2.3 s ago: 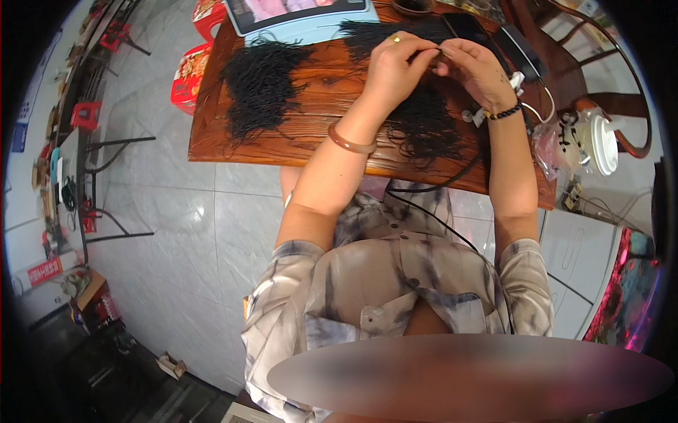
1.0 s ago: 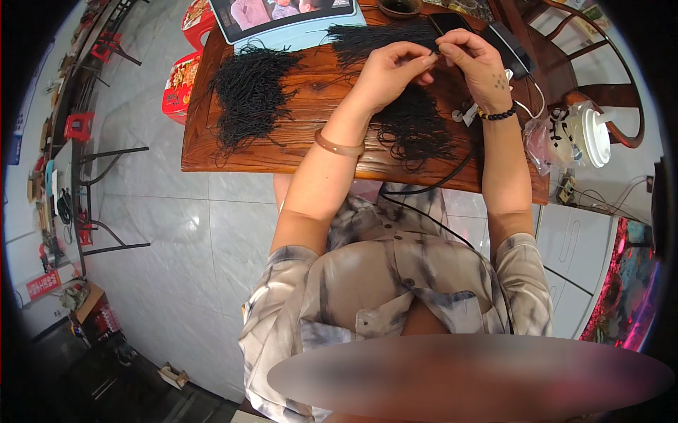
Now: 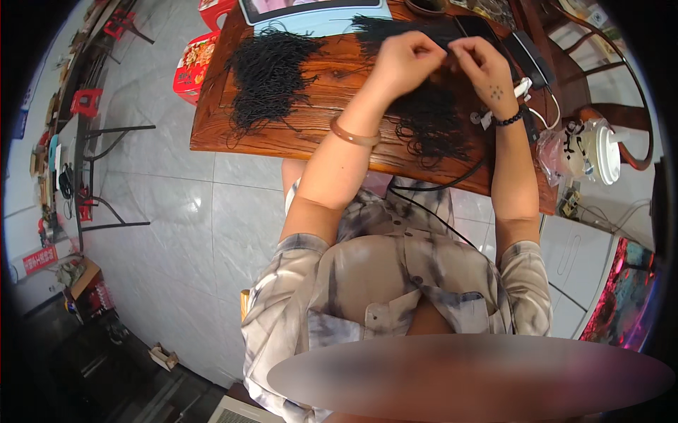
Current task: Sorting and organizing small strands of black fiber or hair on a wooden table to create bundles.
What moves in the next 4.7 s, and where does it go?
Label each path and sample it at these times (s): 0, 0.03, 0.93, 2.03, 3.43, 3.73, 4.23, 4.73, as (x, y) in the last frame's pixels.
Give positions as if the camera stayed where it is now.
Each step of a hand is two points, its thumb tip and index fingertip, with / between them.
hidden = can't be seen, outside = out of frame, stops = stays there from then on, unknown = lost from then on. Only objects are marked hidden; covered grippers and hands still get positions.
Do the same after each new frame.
thin black cord: hidden hidden (412, 29) (461, 41) (454, 47) (455, 51) (456, 47) (447, 41)
left hand: (441, 54)/(437, 51) (436, 49)/(432, 46) (370, 6)/(376, 9) (450, 49)/(453, 46) (445, 50)/(444, 45) (448, 57)/(447, 51) (451, 55)/(454, 47) (440, 41)/(443, 41)
right hand: (460, 50)/(459, 44) (461, 49)/(459, 42) (452, 61)/(448, 57) (457, 52)/(457, 28) (465, 50)/(460, 42) (465, 50)/(457, 42) (465, 49)/(459, 42) (458, 49)/(453, 33)

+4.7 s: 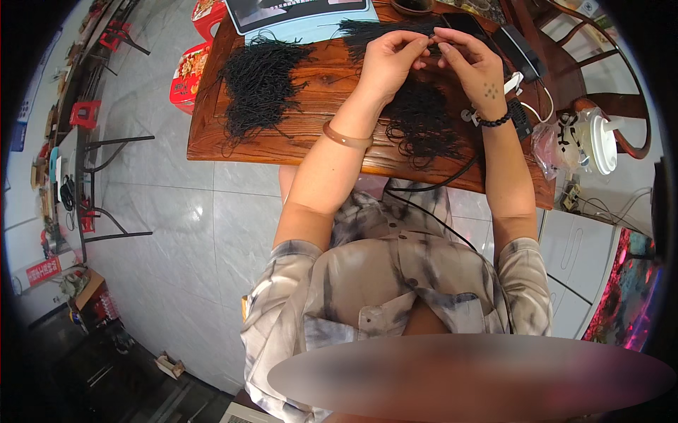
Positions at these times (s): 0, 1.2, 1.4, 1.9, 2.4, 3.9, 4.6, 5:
thin black cord: (431, 39) (438, 51) (440, 49) (439, 59) (435, 54) (456, 59) (438, 49) (439, 50)
left hand: (424, 40)/(428, 39) (429, 53)/(428, 48) (430, 51)/(429, 46) (427, 64)/(431, 58) (431, 55)/(429, 51) (442, 67)/(442, 64) (434, 52)/(434, 51) (435, 53)/(435, 49)
right hand: (443, 46)/(437, 31) (446, 53)/(445, 49) (456, 48)/(444, 46) (442, 63)/(447, 58) (435, 61)/(436, 53) (472, 45)/(464, 43) (448, 53)/(443, 41) (449, 54)/(443, 43)

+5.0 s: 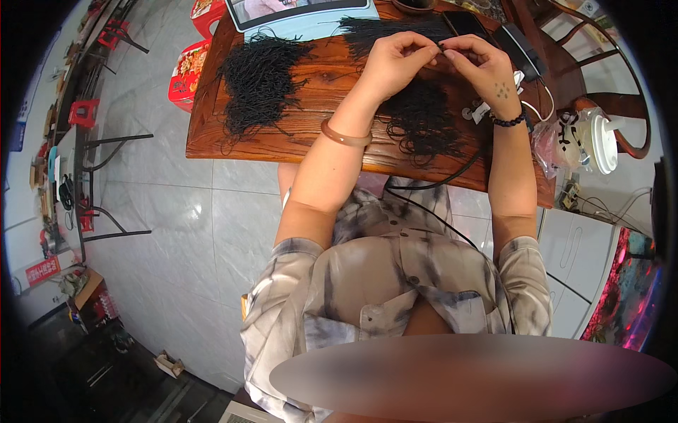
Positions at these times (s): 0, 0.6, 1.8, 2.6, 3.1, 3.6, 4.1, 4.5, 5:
thin black cord: hidden hidden (442, 62) (427, 39) (436, 20) (438, 30) (437, 45) (436, 45) (442, 44)
left hand: (437, 50)/(437, 47) (436, 56)/(434, 55) (439, 77)/(442, 71) (414, 28)/(417, 26) (384, 14)/(386, 13) (413, 29)/(414, 27) (435, 50)/(434, 47) (435, 52)/(433, 46) (437, 51)/(440, 44)
right hand: (450, 52)/(445, 41) (449, 54)/(449, 50) (447, 65)/(451, 61) (440, 51)/(432, 43) (490, 32)/(485, 25) (470, 38)/(465, 30) (445, 47)/(441, 40) (444, 47)/(439, 40) (450, 46)/(441, 40)

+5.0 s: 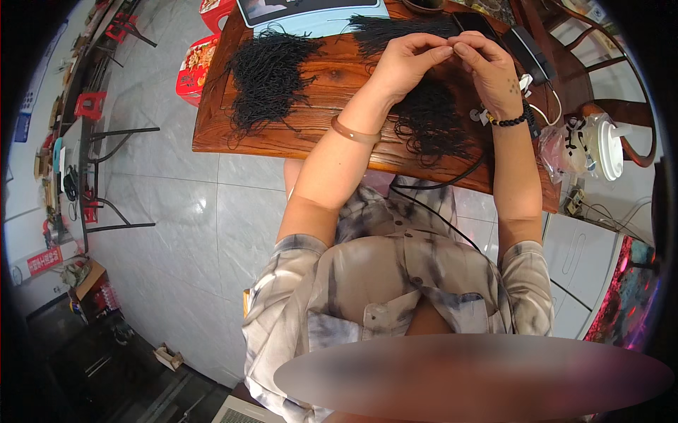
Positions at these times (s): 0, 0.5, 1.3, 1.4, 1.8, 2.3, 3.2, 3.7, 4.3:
thin black cord: (452, 44) (448, 53) (449, 55) (453, 53) (443, 52) (450, 65) (451, 48) (447, 47) (464, 57)
left hand: (447, 51)/(450, 45) (444, 58)/(439, 52) (440, 55)/(438, 48) (442, 52)/(440, 45) (437, 53)/(435, 49) (445, 65)/(445, 60) (445, 51)/(442, 46) (443, 49)/(442, 46) (453, 66)/(447, 66)
right hand: (460, 47)/(452, 41) (456, 55)/(452, 43) (460, 57)/(459, 56) (464, 55)/(459, 58) (450, 54)/(448, 47) (453, 66)/(459, 60) (460, 44)/(449, 50) (451, 53)/(442, 38) (478, 47)/(470, 42)

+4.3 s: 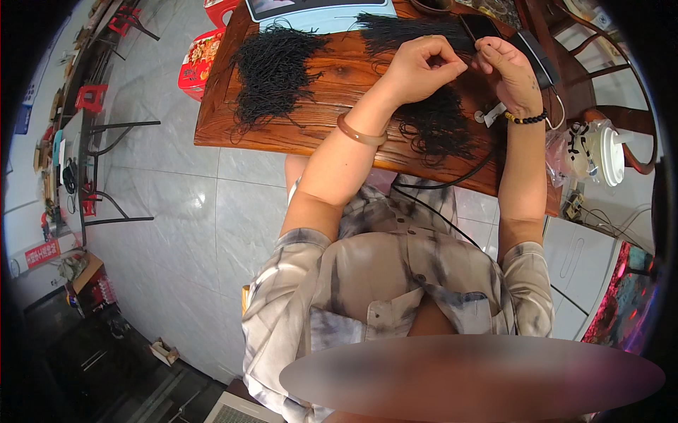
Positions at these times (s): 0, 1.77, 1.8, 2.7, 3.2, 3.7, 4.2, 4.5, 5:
thin black cord: (471, 59) (448, 86) (449, 87) hidden hidden hidden hidden hidden hidden
thin black cord: hidden hidden hidden (448, 55) (446, 41) (454, 22) (454, 45) (454, 48) (453, 50)
left hand: (460, 67)/(454, 67) (442, 79)/(436, 72) (442, 82)/(437, 75) (451, 63)/(454, 51) (439, 33)/(450, 33) (395, 8)/(402, 6) (446, 45)/(446, 40) (451, 52)/(451, 47) (451, 56)/(452, 52)
right hand: (486, 49)/(478, 45) (478, 57)/(479, 50) (476, 58)/(476, 50) (458, 58)/(456, 52) (454, 56)/(445, 40) (511, 40)/(507, 34) (468, 48)/(466, 40) (460, 53)/(459, 44) (461, 50)/(460, 43)

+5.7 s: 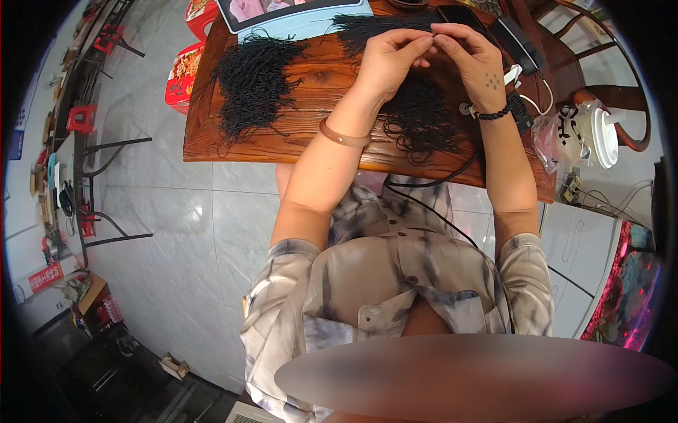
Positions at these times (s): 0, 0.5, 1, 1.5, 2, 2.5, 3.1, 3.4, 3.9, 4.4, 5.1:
thin black cord: (433, 36) (428, 32) (432, 43) (432, 49) (440, 48) (436, 57) (439, 55) (437, 48) (436, 41) stops
left hand: (429, 42)/(434, 37) (422, 35)/(426, 32) (428, 50)/(424, 42) (427, 51)/(425, 46) (436, 55)/(432, 50) (426, 62)/(433, 54) (434, 56)/(432, 51) (434, 52)/(433, 45) (432, 48)/(429, 42) (432, 47)/(431, 39) (434, 47)/(434, 46)
right hand: (440, 41)/(435, 28) (436, 40)/(432, 23) (441, 48)/(438, 33) (440, 53)/(438, 45) (446, 40)/(436, 40) (440, 60)/(445, 54) (437, 60)/(440, 55) (442, 54)/(437, 47) (441, 41)/(434, 42) (452, 35)/(439, 38) (446, 46)/(439, 38)

